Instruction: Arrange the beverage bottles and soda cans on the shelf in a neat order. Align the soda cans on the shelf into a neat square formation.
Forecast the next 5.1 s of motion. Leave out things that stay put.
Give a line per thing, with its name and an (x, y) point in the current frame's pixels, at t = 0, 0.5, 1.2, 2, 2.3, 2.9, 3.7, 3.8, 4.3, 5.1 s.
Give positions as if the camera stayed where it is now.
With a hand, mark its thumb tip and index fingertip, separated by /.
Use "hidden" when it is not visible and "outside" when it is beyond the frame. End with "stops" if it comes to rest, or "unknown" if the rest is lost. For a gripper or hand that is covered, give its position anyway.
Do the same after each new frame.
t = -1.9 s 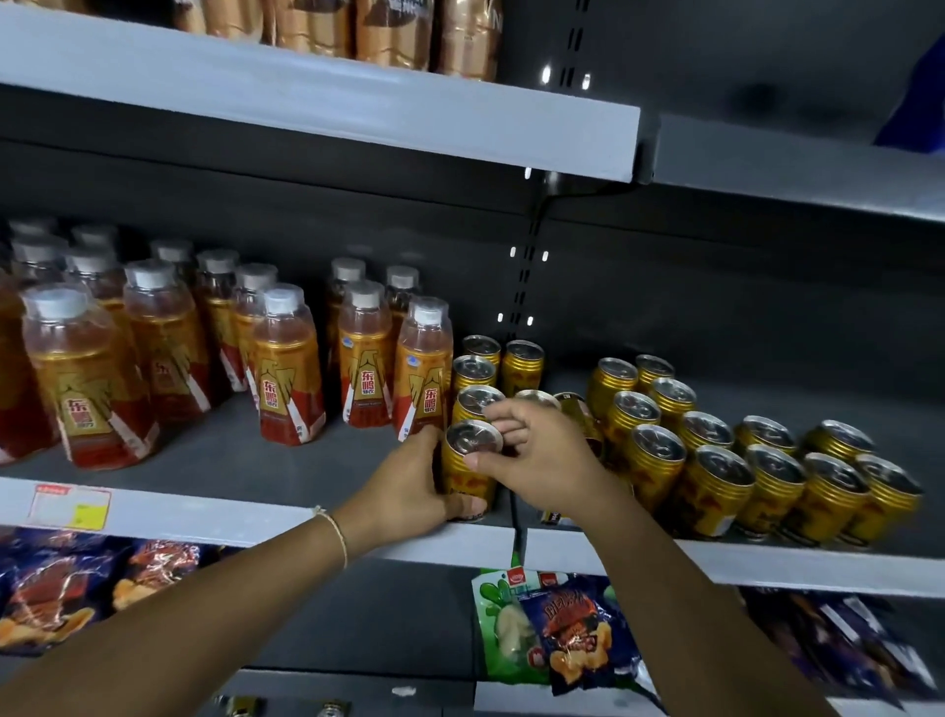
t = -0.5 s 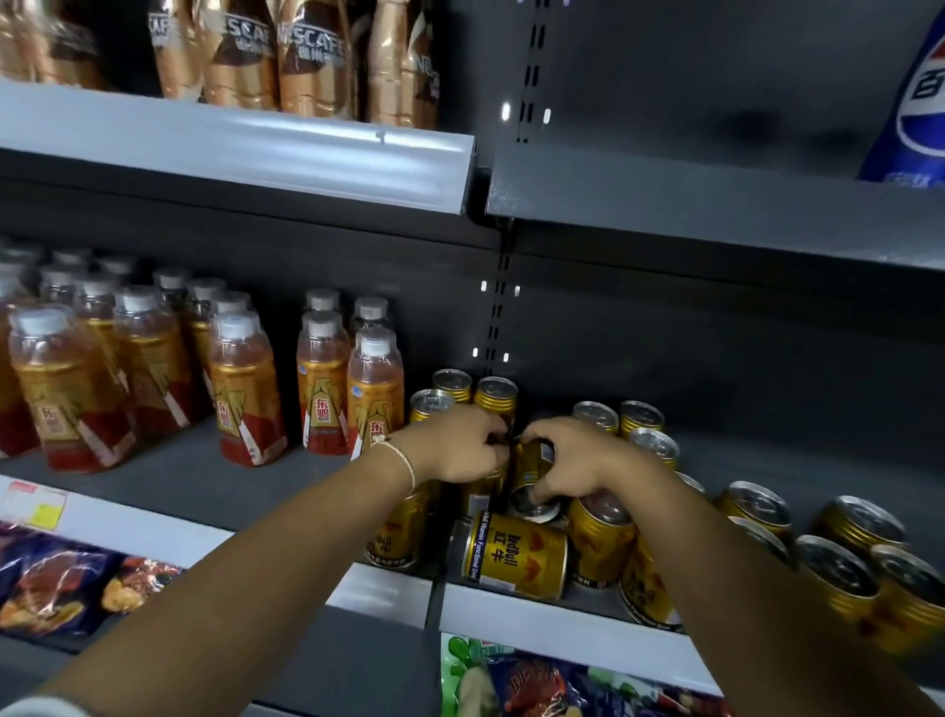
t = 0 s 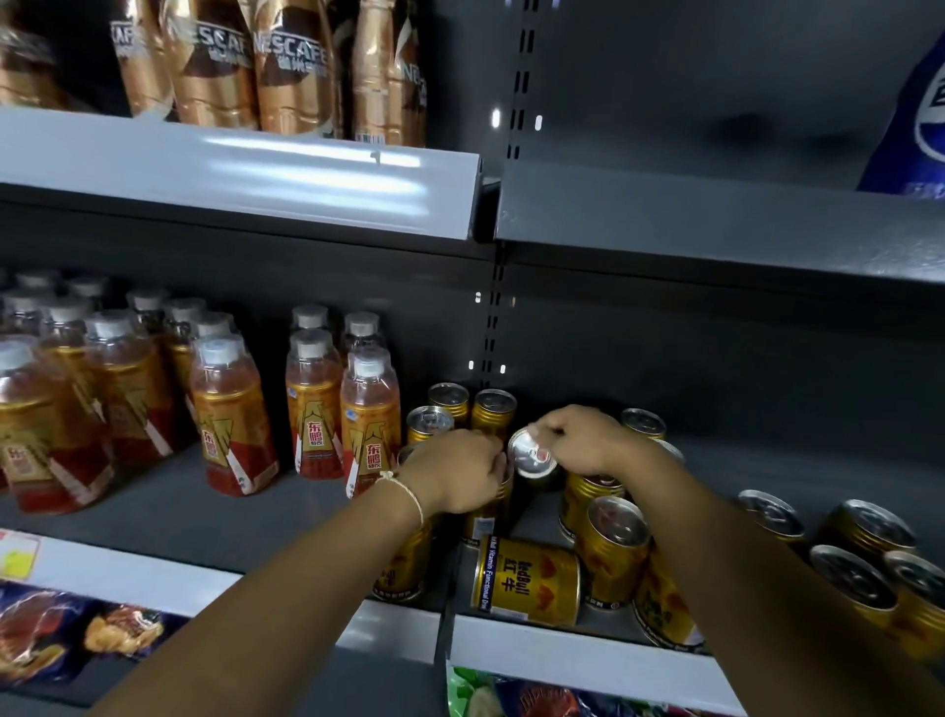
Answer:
gold Red Bull can: (527, 579) (527, 579) (527, 585) (519, 553) stops
gold Red Bull can: (864, 532) (864, 532) (864, 532) (864, 532) (864, 532) (864, 532) (864, 532) (860, 528) (840, 505) (768, 498)
left hand: (509, 453)/(495, 463) (505, 453)/(494, 464) (455, 432)/(489, 417) (472, 552)/(446, 575) (481, 568)/(469, 583) (484, 602)/(480, 603) (730, 548)/(730, 533) (766, 549)/(749, 523) (789, 528)/(758, 503) (849, 547)/(756, 483)
right hand: (528, 427)/(532, 444) (547, 426)/(549, 440) (498, 557)/(498, 502) (516, 594)/(500, 494) (508, 576)/(493, 469) (507, 569)/(509, 464) (771, 526)/(743, 483) (800, 520)/(780, 483) (844, 507)/(823, 489) (755, 476)/(785, 473)

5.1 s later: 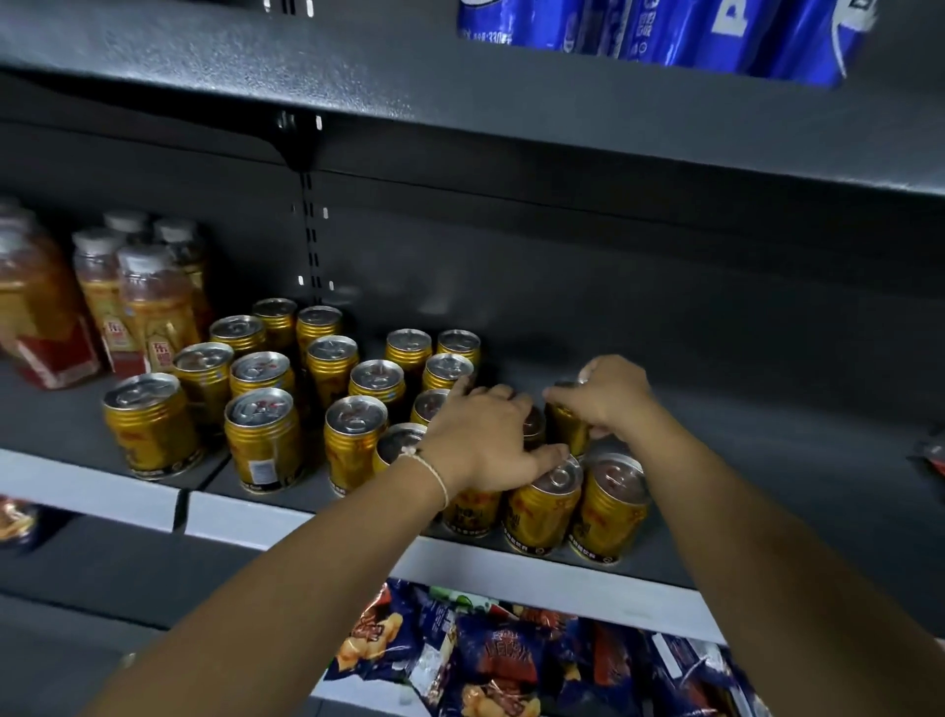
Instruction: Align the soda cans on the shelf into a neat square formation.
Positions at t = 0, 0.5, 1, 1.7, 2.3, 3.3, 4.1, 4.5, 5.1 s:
gold Red Bull can: (570, 418) (551, 401) (550, 389) (540, 375) (547, 360) stops
gold Red Bull can: (532, 426) (532, 426) (532, 426) (532, 426) (531, 412) (559, 409) (546, 401) (550, 386) (550, 386)
gold Red Bull can: (542, 506) (542, 506) (542, 506) (542, 506) (542, 506) (542, 506) (542, 506) (542, 506) (545, 479)
left hand: (565, 446)/(529, 395) (557, 449)/(527, 393) (549, 452)/(508, 409) (506, 408)/(499, 406) (490, 410)/(492, 411) (496, 388)/(482, 391) (495, 387)/(489, 386) (505, 384)/(503, 384) (577, 478)/(534, 458)
right hand: (540, 392)/(579, 392) (516, 348)/(553, 382) (523, 337)/(563, 370) (547, 369)/(553, 358) (517, 417)/(528, 390) (538, 410)/(578, 395) (541, 413)/(566, 386) (575, 403)/(578, 390) (609, 532)/(596, 466)

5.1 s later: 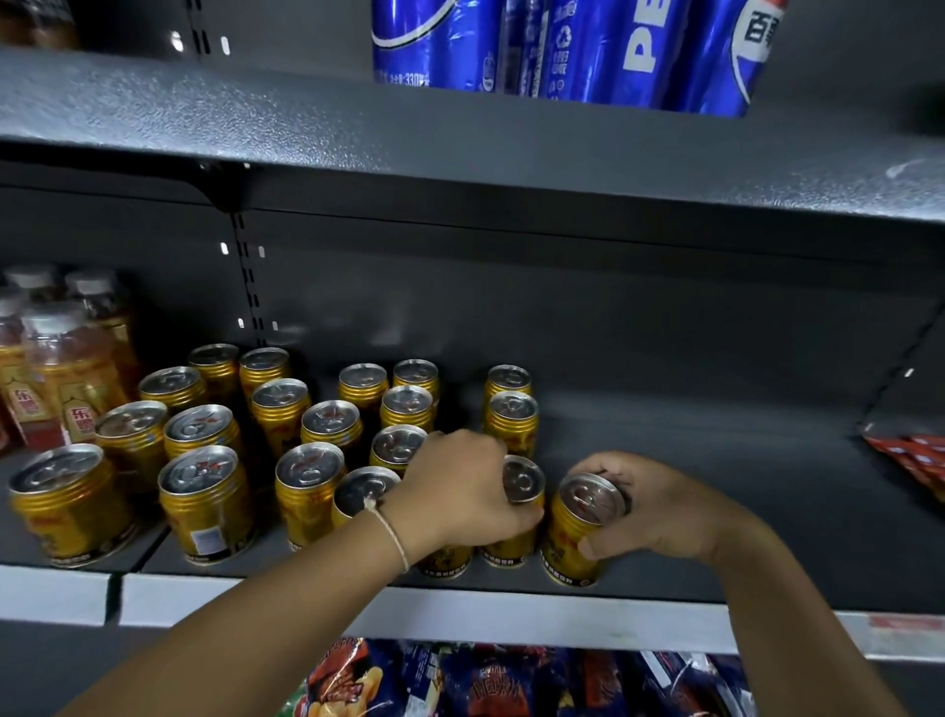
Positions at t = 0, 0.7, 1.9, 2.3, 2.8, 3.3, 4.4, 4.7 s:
gold Red Bull can: (582, 528) (582, 499) (586, 505) (547, 528) (521, 523) (521, 520) (512, 531) (512, 531)
gold Red Bull can: (514, 510) (512, 487) (513, 459) stops
gold Red Bull can: (446, 557) (446, 557) (446, 557) (446, 557) (446, 557) (446, 557) (413, 511) (417, 506)
left hand: (546, 504)/(501, 488) (544, 478)/(480, 467) (506, 483)/(476, 464) (508, 468)/(498, 467) (527, 499)/(507, 485) (525, 500)/(505, 486) (400, 469)/(433, 431) (426, 459)/(446, 442)
right hand: (583, 557)/(563, 488) (572, 520)/(581, 448) (559, 542)/(593, 480) (543, 574)/(552, 496) (506, 573)/(528, 496) (507, 568)/(528, 501) (421, 525)/(432, 474) (425, 524)/(437, 483)

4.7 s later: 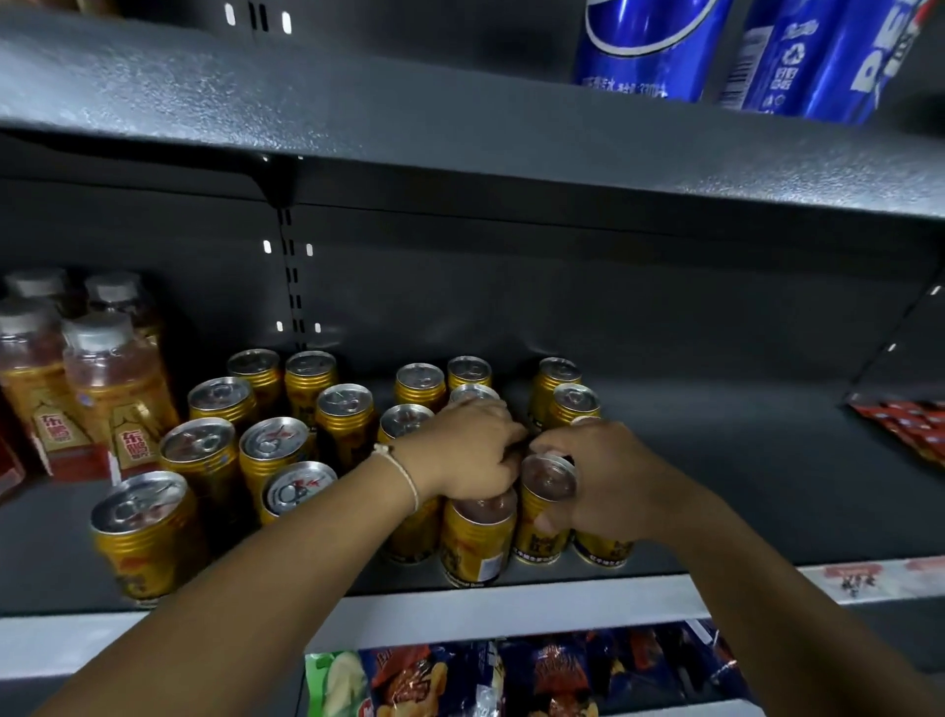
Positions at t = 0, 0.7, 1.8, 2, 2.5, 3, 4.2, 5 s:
gold Red Bull can: (545, 507) (521, 434) (517, 401) (515, 399) (514, 396) (512, 371) stops
gold Red Bull can: (474, 396) (474, 396) (474, 396) (474, 396) (474, 396) (458, 402) (507, 430) (514, 432)
left hand: (519, 458)/(526, 438) (496, 443)/(480, 432) (481, 437)/(478, 426) (480, 439)/(478, 427) (483, 436)/(481, 417) (484, 432)/(464, 402) (470, 429)/(477, 433) (469, 419)/(491, 410)
right hand: (538, 522)/(539, 481) (500, 446)/(500, 397) (502, 405)/(504, 364) (502, 400)/(503, 363) (500, 391)/(500, 358) (480, 399)/(459, 395) (494, 435)/(504, 408) (497, 430)/(502, 378)

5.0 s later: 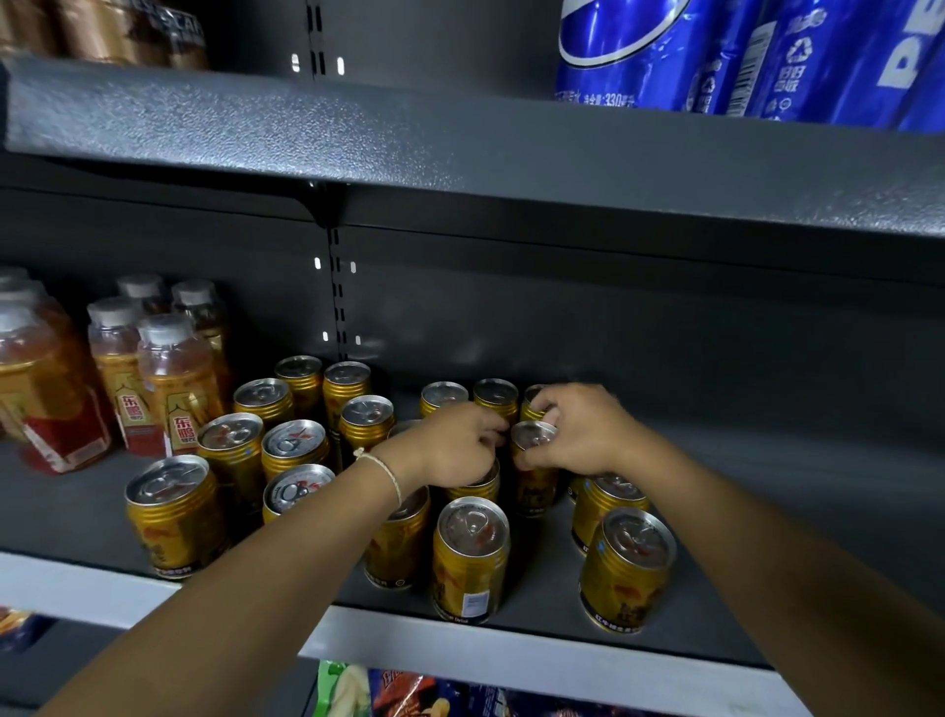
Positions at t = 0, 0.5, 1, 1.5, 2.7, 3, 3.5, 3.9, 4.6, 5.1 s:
gold Red Bull can: (471, 557) (471, 557) (471, 557) (471, 557) (471, 557) (471, 557) (466, 555) (486, 558) (537, 533) (551, 501)
gold Red Bull can: (533, 464) (543, 456) (547, 446) stops
left hand: (482, 444)/(509, 438) (494, 452)/(521, 443) (539, 448)/(522, 450) (558, 452)/(530, 446) (542, 418)/(523, 426) (471, 448)/(485, 438) (397, 589)/(420, 591) (450, 615)/(450, 586) (540, 564)/(504, 556) (545, 536)/(517, 508)
right hand: (511, 459)/(527, 406) (520, 446)/(543, 388) (601, 396)/(615, 389) (611, 416)/(613, 406) (650, 392)/(647, 395) (555, 453)/(554, 432) (428, 578)/(477, 509) (486, 586)/(522, 509) (590, 604)/(654, 523) (593, 604)/(636, 531)

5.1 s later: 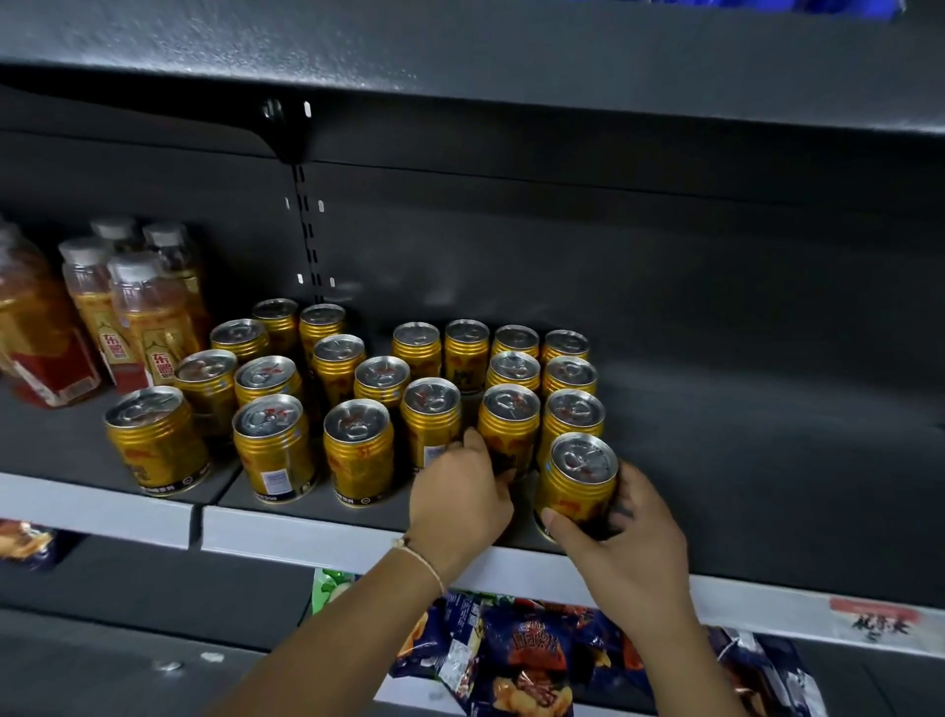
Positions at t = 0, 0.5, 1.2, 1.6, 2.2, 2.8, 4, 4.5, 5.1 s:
gold Red Bull can: (431, 420) (431, 420) (436, 434) (476, 469) (485, 481) (510, 475) (496, 481) stops
left hand: (505, 463)/(481, 438) (499, 460)/(480, 458) (440, 439)/(455, 383) (493, 480)/(488, 390) (490, 529)/(471, 452) (509, 516)/(464, 423) (424, 344)/(411, 338) (424, 350)/(410, 328) (373, 339)/(386, 342)
right hand: (542, 519)/(589, 456) (542, 518)/(592, 462) (540, 518)/(587, 462) (541, 524)/(591, 465) (545, 525)/(590, 462) (548, 527)/(593, 461) (464, 440)/(481, 409) (478, 426)/(490, 396) (457, 431)/(469, 400)

